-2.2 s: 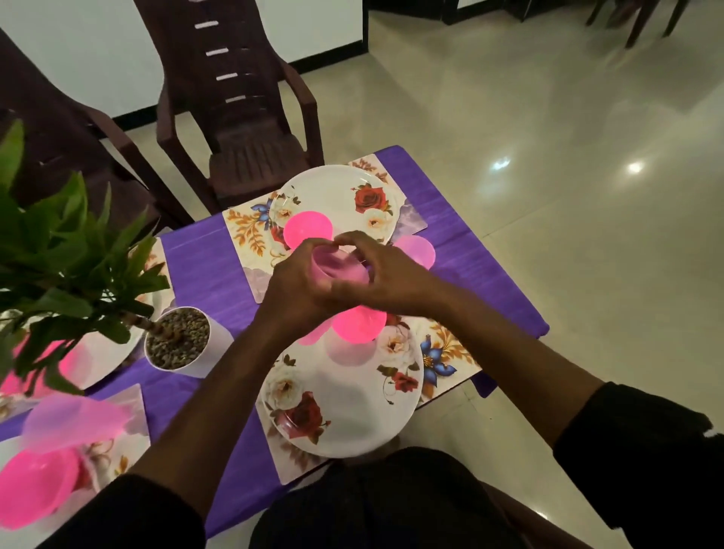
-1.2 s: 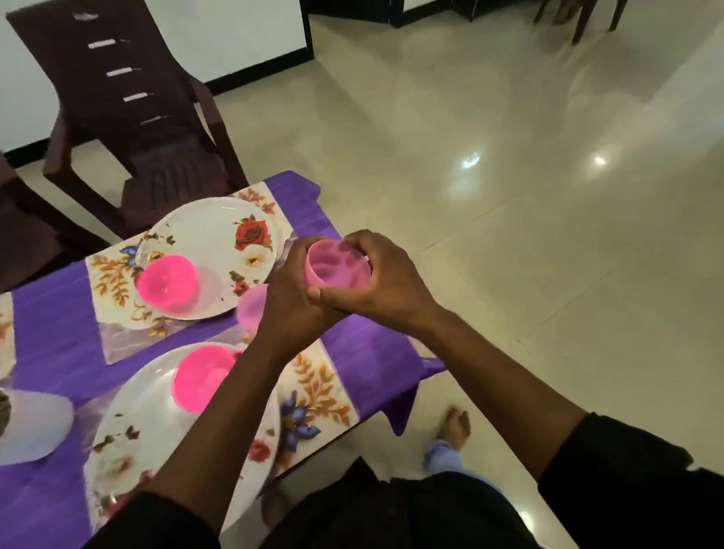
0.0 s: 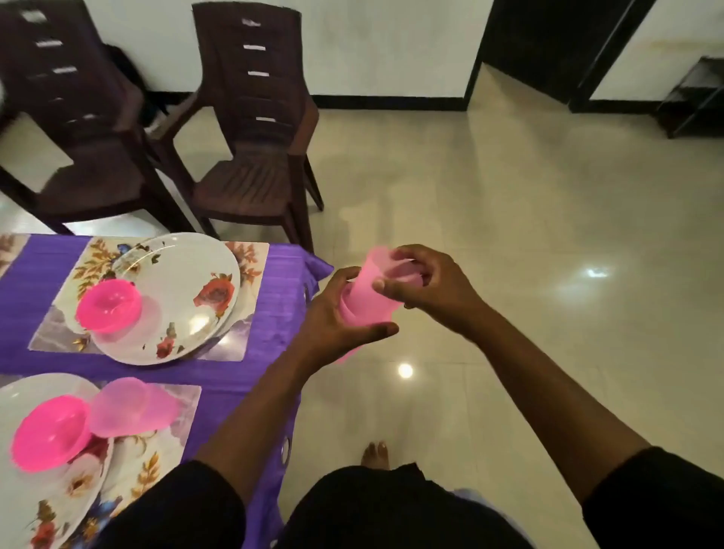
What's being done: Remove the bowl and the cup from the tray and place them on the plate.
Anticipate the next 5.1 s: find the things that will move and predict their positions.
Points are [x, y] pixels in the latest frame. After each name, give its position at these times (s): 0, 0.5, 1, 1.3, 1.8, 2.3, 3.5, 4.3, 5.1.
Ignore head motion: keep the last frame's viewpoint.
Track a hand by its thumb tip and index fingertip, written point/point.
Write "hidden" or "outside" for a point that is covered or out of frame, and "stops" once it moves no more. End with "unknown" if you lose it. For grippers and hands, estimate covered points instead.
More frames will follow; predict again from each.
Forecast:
translucent pink cup: [379, 283] [334, 159] [245, 146] [175, 151] [25, 234] [17, 321] [24, 321] stops
translucent pink cup: [360, 311] [305, 235] [239, 195] [172, 190] [67, 227] [32, 246] outside outside outside
left hand: [397, 327]/[367, 273] [329, 223]/[286, 215] [246, 178]/[199, 201] [179, 175]/[133, 202] [88, 215]/[26, 255] [53, 236]/[14, 294] outside outside outside
right hand: [377, 283]/[390, 256] [348, 125]/[340, 135] [242, 128]/[230, 122] [179, 150]/[155, 129] [41, 238]/outside [42, 310]/outside outside outside outside

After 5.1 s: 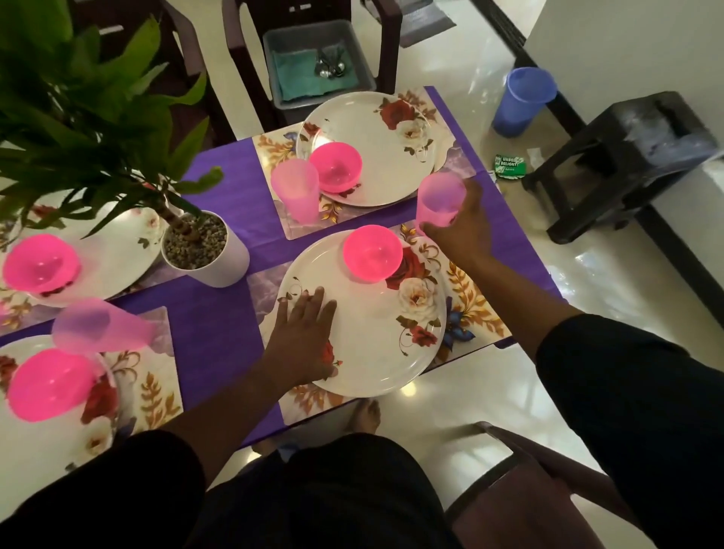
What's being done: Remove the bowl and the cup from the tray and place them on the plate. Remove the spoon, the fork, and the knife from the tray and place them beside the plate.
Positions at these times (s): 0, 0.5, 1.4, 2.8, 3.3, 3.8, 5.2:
left hand: [338, 369]/[330, 297] [340, 369]/[332, 297] [320, 302]/[313, 271] [571, 182]/[577, 173] [586, 147]/[587, 141] [577, 94]/[576, 86] outside/[347, 4]
right hand: [420, 224]/[462, 182] [413, 235]/[449, 207] [451, 285]/[474, 268] [611, 168]/[603, 163] [636, 140]/[632, 136] [626, 76]/[616, 75] [359, 3]/[355, 8]

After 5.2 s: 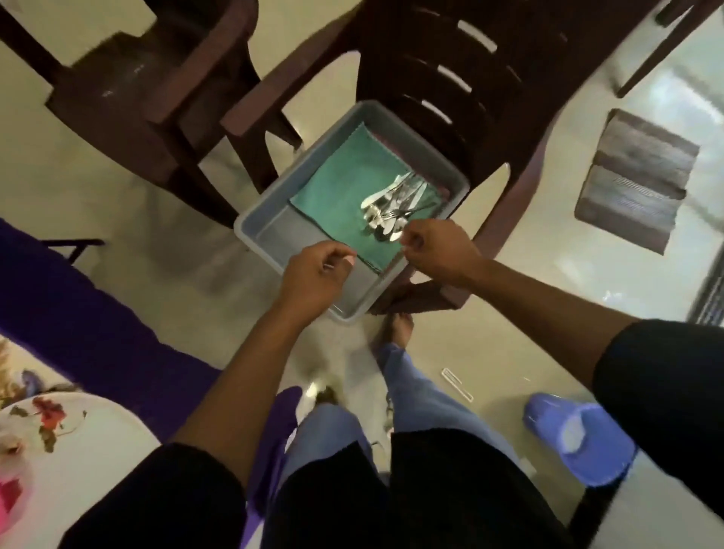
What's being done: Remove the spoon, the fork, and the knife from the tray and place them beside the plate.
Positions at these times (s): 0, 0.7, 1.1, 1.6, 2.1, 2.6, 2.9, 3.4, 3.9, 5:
steel spoon: hidden [386, 226] [391, 215] [336, 245] [332, 253] [328, 234] [326, 228] [325, 249] [326, 259] [324, 261]
left hand: [351, 258]/[356, 259] [359, 230]/[364, 226] [373, 224]/[373, 214] [323, 226]/[332, 221] [326, 227]/[331, 227] [312, 216]/[331, 216] [314, 209]/[329, 211] [308, 225]/[314, 220] [310, 235]/[315, 230] [306, 237]/[316, 232]
right hand: [410, 250]/[403, 246] [409, 220]/[400, 208] [405, 205]/[405, 206] [373, 213]/[367, 210] [379, 207]/[372, 202] [329, 219]/[338, 214] [341, 234]/[331, 228] [394, 220]/[381, 211] [403, 229]/[382, 210] [382, 228]/[376, 230]

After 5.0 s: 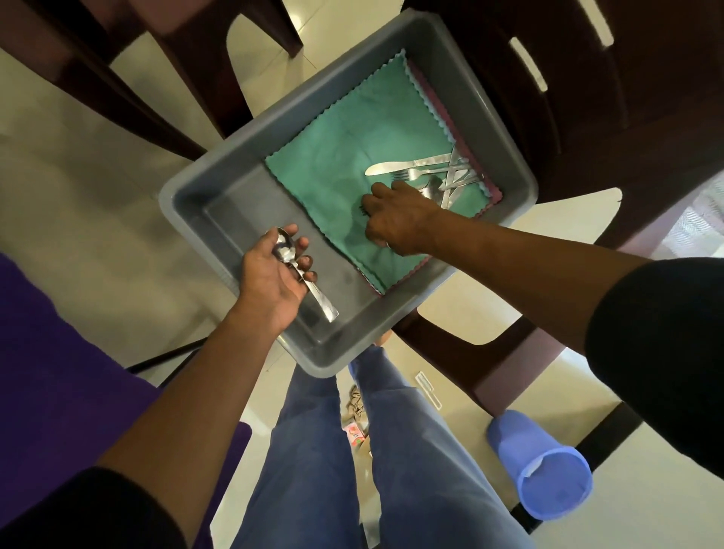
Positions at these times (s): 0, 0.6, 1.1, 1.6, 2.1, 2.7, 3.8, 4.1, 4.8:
steel spoon: hidden [339, 246] [359, 336] hidden hidden hidden outside outside outside
steel spoon: [304, 275] [286, 272] [350, 328] outside hidden hidden outside outside outside
left hand: [281, 235]/[298, 232] [254, 221]/[281, 221] [279, 169]/[371, 219] unknown
right hand: [397, 237]/[387, 237] [323, 214]/[315, 202] [314, 218]/[309, 175] unknown

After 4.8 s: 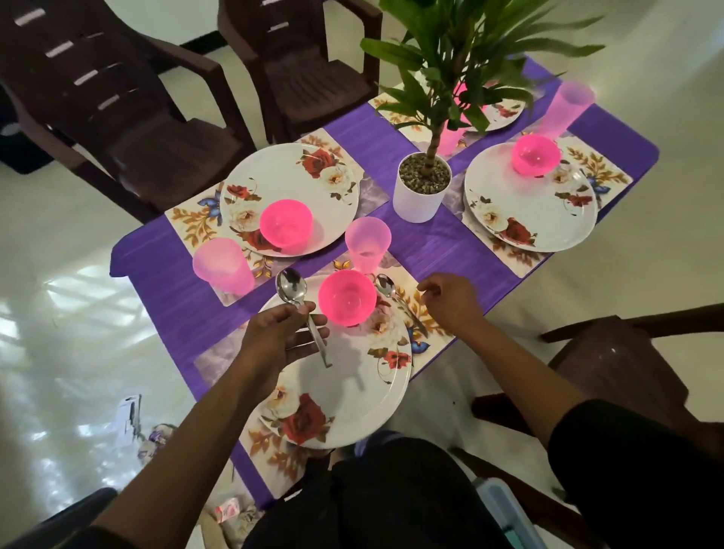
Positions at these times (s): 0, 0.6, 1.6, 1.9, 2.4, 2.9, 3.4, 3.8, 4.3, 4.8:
steel spoon: [305, 314] [421, 263] [597, 183] [593, 158] [572, 157] [571, 156] [567, 156] [567, 157] [572, 153] [572, 153]
steel spoon: [305, 314] [420, 259] [503, 211] [485, 189] [470, 210] stops
left hand: [304, 309]/[314, 309] [423, 267]/[429, 272] [502, 209]/[513, 213] [492, 198]/[495, 208] [482, 218]/[482, 224] [485, 217]/[476, 224] stops
right hand: [430, 293]/[419, 290] [429, 279]/[432, 270] [600, 191]/[600, 191] [596, 167]/[597, 164] [579, 167]/[582, 167] [574, 162]/[580, 162] [576, 160]/[576, 163] [575, 159]/[574, 163] [576, 162]/[581, 167] [574, 163]/[581, 168]

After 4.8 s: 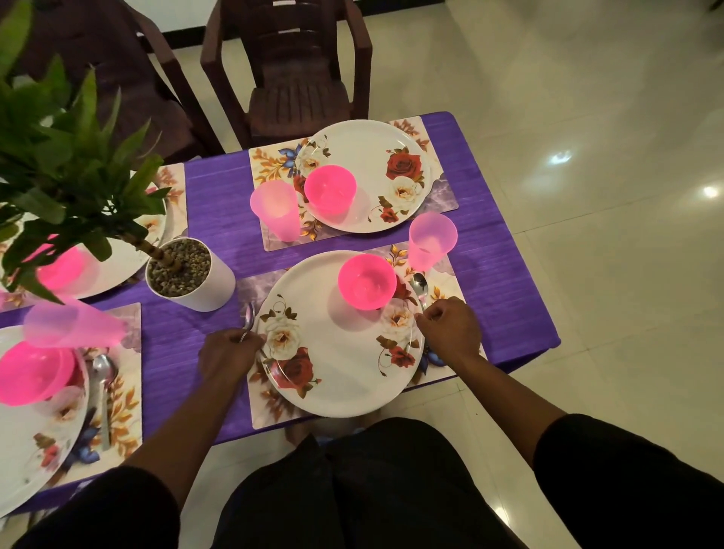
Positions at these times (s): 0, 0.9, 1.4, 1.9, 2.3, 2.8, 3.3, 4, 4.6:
steel spoon: hidden hidden hidden hidden [462, 200] [572, 160] [588, 153] [550, 80] [440, 49]
steel spoon: [247, 321] [262, 311] [272, 302] [342, 234] [460, 193] [543, 182] [538, 180] [520, 118] [403, 83]
left hand: [264, 333]/[256, 334] [271, 320]/[265, 332] [269, 307]/[278, 328] [338, 235]/[356, 233] [465, 203]/[476, 198] [551, 173]/[552, 176] [539, 187]/[548, 181] [524, 126]/[528, 123] [412, 86]/[413, 93]
right hand: [419, 313]/[426, 322] [426, 302]/[428, 303] [439, 297]/[442, 295] [423, 270]/[419, 264] [474, 222]/[474, 222] [578, 179]/[575, 178] [600, 166]/[589, 159] [566, 86]/[555, 85] [451, 47]/[446, 50]

